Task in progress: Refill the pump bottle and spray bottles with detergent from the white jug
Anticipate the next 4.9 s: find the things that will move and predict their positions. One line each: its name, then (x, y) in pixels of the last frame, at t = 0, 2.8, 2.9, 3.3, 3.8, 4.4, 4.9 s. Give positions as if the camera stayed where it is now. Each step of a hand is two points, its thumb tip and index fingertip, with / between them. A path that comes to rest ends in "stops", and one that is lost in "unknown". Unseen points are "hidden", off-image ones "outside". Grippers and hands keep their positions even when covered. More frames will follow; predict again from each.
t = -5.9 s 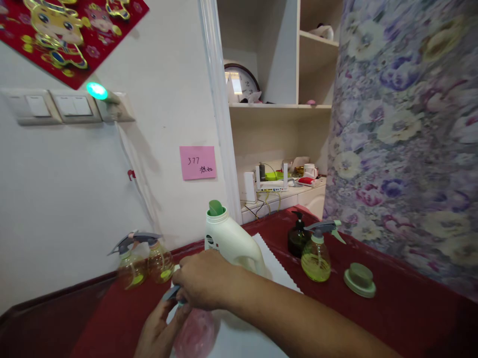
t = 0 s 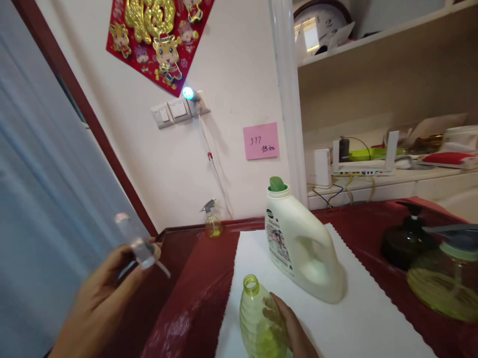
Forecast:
white detergent jug: (300, 244) (311, 246) (314, 243) (333, 226) (338, 222) (357, 220) (359, 215)

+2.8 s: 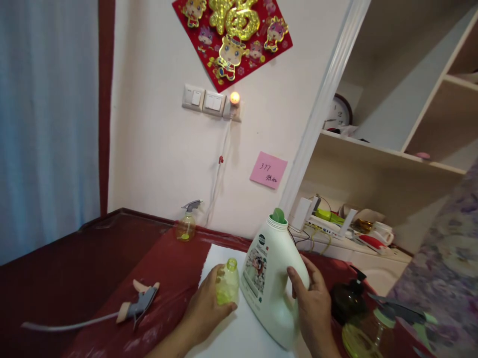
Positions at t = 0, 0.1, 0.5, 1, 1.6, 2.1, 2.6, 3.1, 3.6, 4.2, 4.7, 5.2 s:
white detergent jug: (273, 280) (278, 279) (304, 269) (309, 267) (322, 271) stops

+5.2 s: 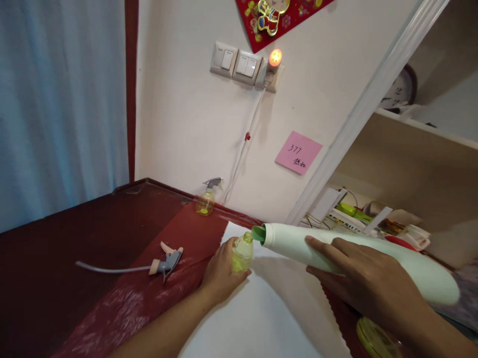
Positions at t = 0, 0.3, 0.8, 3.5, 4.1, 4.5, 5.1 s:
white detergent jug: (355, 259) (355, 259) (326, 254) (287, 237) stops
grey and peach spray head with tube: (169, 261) (169, 261) (169, 261) (202, 197) (265, 176) (251, 222) (252, 224)
left hand: (247, 269)/(239, 241) (247, 269)/(239, 241) (246, 268)/(238, 240) (208, 207)/(202, 197) (272, 189)/(262, 183) (258, 234)/(249, 223) (262, 236)/(251, 226)
right hand: (318, 264)/(310, 242) (317, 264)/(310, 242) (307, 256)/(305, 236) (238, 274)/(251, 248) stops

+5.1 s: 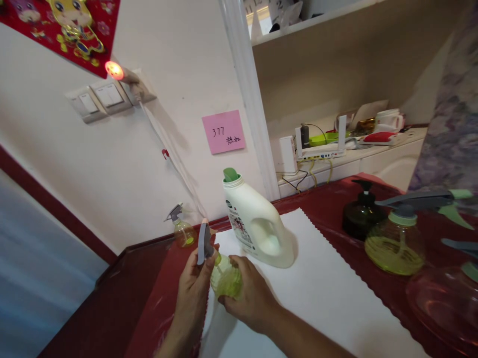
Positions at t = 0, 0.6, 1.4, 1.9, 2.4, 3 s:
small yellow ribbed spray bottle: (226, 278) (228, 281) (222, 296) (222, 302) (222, 299) (222, 296)
grey and peach spray head with tube: (205, 244) (208, 247) (212, 261) stops
left hand: (214, 253)/(211, 243) (215, 259)/(214, 252) (215, 265)/(219, 251) (221, 266)/(219, 260) (231, 265)/(218, 258) (228, 264)/(216, 259)
right hand: (226, 300)/(228, 260) (226, 300)/(228, 259) (208, 256)/(208, 259) (211, 258)/(208, 263) (213, 260)/(206, 262) (212, 257)/(210, 260)

